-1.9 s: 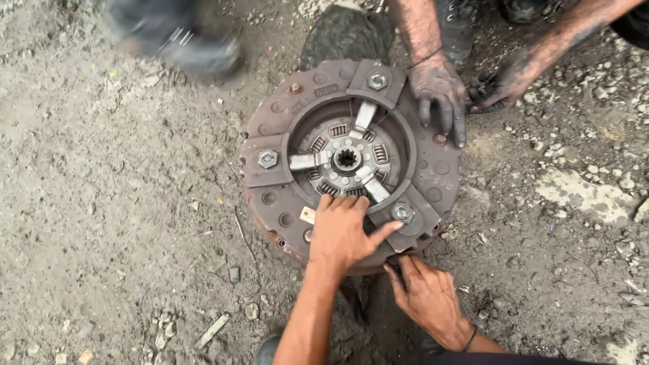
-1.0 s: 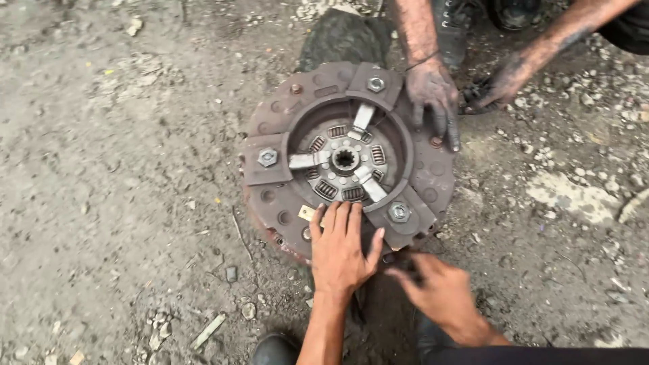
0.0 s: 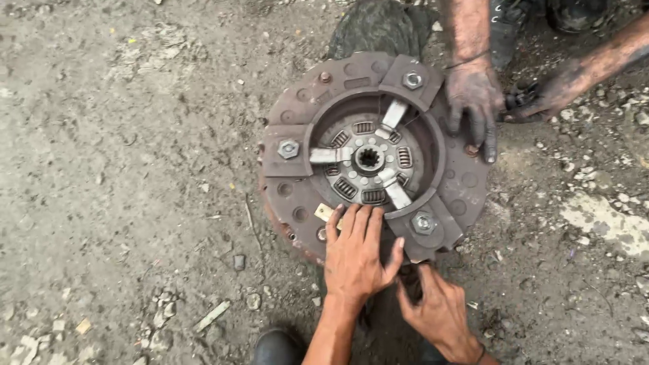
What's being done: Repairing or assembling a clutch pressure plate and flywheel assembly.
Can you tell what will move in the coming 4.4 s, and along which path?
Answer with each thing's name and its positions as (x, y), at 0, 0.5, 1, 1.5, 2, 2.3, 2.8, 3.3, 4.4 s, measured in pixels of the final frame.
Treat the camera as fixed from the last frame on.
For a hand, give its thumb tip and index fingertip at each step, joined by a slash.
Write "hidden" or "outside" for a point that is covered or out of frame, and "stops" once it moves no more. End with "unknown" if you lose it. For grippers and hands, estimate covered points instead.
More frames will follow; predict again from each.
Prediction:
dark hex bolt: (410, 274) (407, 267) (401, 268) (460, 252) (455, 234) (456, 231) (453, 231) (453, 237) (454, 232)
right hand: (399, 283)/(413, 265) (403, 277)/(419, 271) (399, 276)/(409, 268) (453, 260)/(459, 247) (452, 244)/(461, 231) (454, 242)/(460, 225) (452, 243)/(459, 230) (447, 250)/(464, 236) (452, 242)/(464, 231)

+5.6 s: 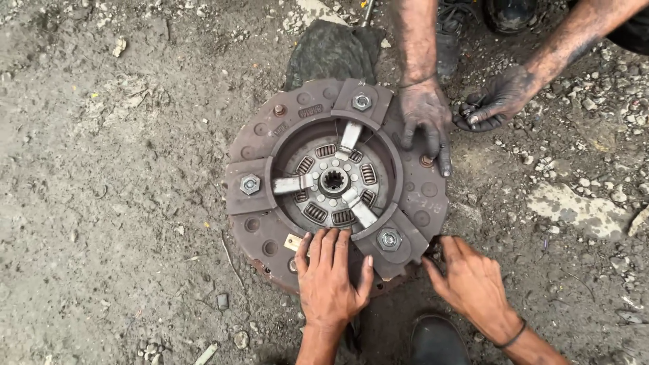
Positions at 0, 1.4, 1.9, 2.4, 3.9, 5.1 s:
dark hex bolt: hidden hidden hidden hidden (414, 293) (393, 278)
right hand: (428, 258)/(441, 243) (433, 246)/(451, 232) (483, 124)/(503, 96) outside (434, 298)/(425, 279) (394, 287)/(395, 276)

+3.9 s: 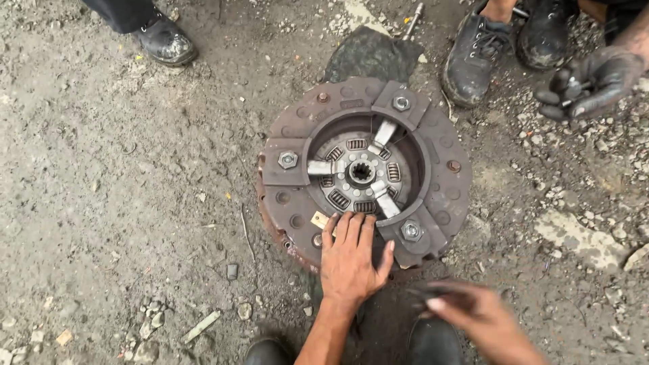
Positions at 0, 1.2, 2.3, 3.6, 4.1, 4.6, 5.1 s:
dark hex bolt: (418, 294) (399, 277) (399, 275) (398, 277) stops
right hand: (437, 299)/(429, 283) (398, 286)/(401, 275) (394, 289)/(406, 273) (392, 289)/(405, 269) (391, 288)/(407, 271) (395, 287)/(403, 270) (395, 287)/(410, 271)

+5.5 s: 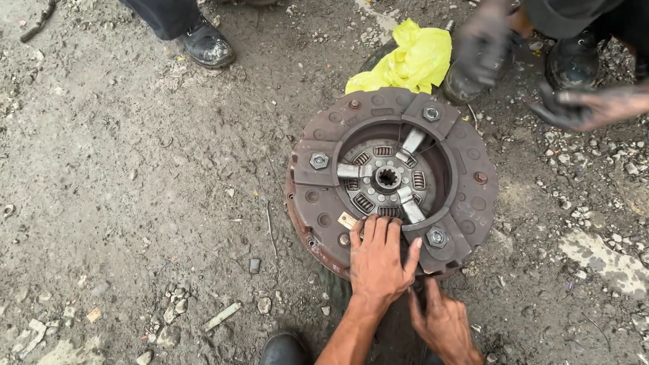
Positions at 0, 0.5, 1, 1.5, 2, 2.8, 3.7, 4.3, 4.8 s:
left hand: (418, 241)/(396, 220) (419, 242)/(396, 220) (420, 242)/(397, 222) (421, 242)/(398, 220) (420, 242)/(397, 220) (453, 312)/(475, 263) (447, 225)/(498, 174) (456, 130)/(446, 80) (306, 243)/(316, 189)
right hand: (411, 294)/(425, 278) (411, 295)/(430, 273) (411, 292)/(425, 281) (411, 296)/(424, 282) (409, 296)/(423, 277) (414, 308)/(421, 297) (412, 289)/(429, 271) (404, 285)/(426, 270) (406, 300)/(417, 290)

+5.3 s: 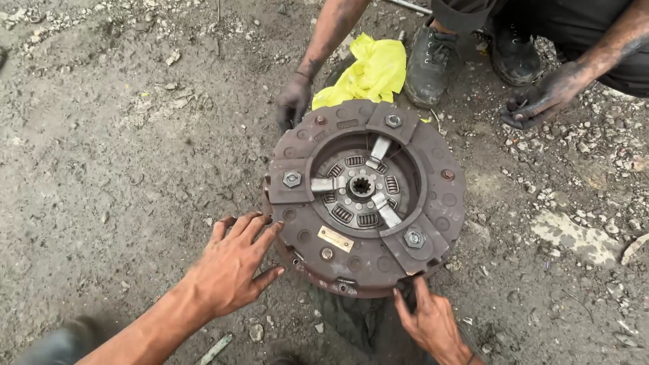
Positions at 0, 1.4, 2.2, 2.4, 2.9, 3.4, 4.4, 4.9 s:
left hand: (279, 272)/(280, 218) (278, 276)/(278, 227) (278, 277)/(280, 229) (279, 278)/(279, 230) (278, 279)/(280, 231) (279, 279)/(281, 231) (275, 276)/(277, 222) (277, 276)/(280, 224)
right hand: (399, 295)/(412, 281) (392, 289)/(404, 283) (392, 296)/(402, 286) (394, 297)/(406, 286) (423, 283)/(433, 279) (438, 258)/(449, 253) (432, 266)/(445, 257) (433, 263)/(446, 253)

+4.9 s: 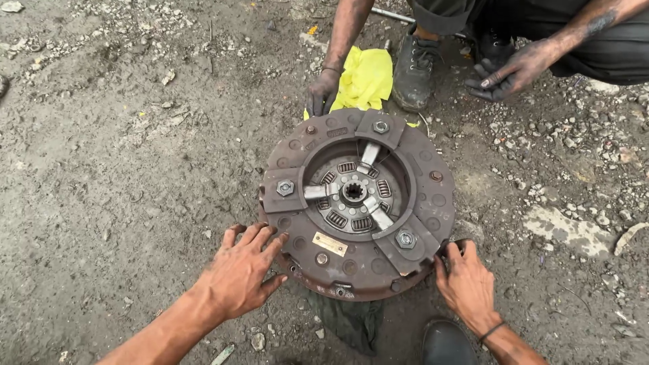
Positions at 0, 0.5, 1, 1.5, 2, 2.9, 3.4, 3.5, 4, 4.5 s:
left hand: (284, 280)/(284, 230) (285, 277)/(285, 229) (285, 276)/(285, 228) (282, 278)/(281, 231) (283, 277)/(283, 230) (296, 271)/(300, 224) (455, 228)/(450, 193) (457, 230)/(448, 195) (455, 231)/(445, 200) (464, 227)/(450, 198)
right hand: (438, 261)/(449, 251) (437, 259)/(449, 246) (434, 261)/(448, 244) (436, 263)/(447, 250) (433, 261)/(448, 247) (429, 261)/(444, 248) (411, 269)/(428, 257) (404, 274)/(421, 264) (443, 184)/(447, 171) (433, 172)/(430, 163)

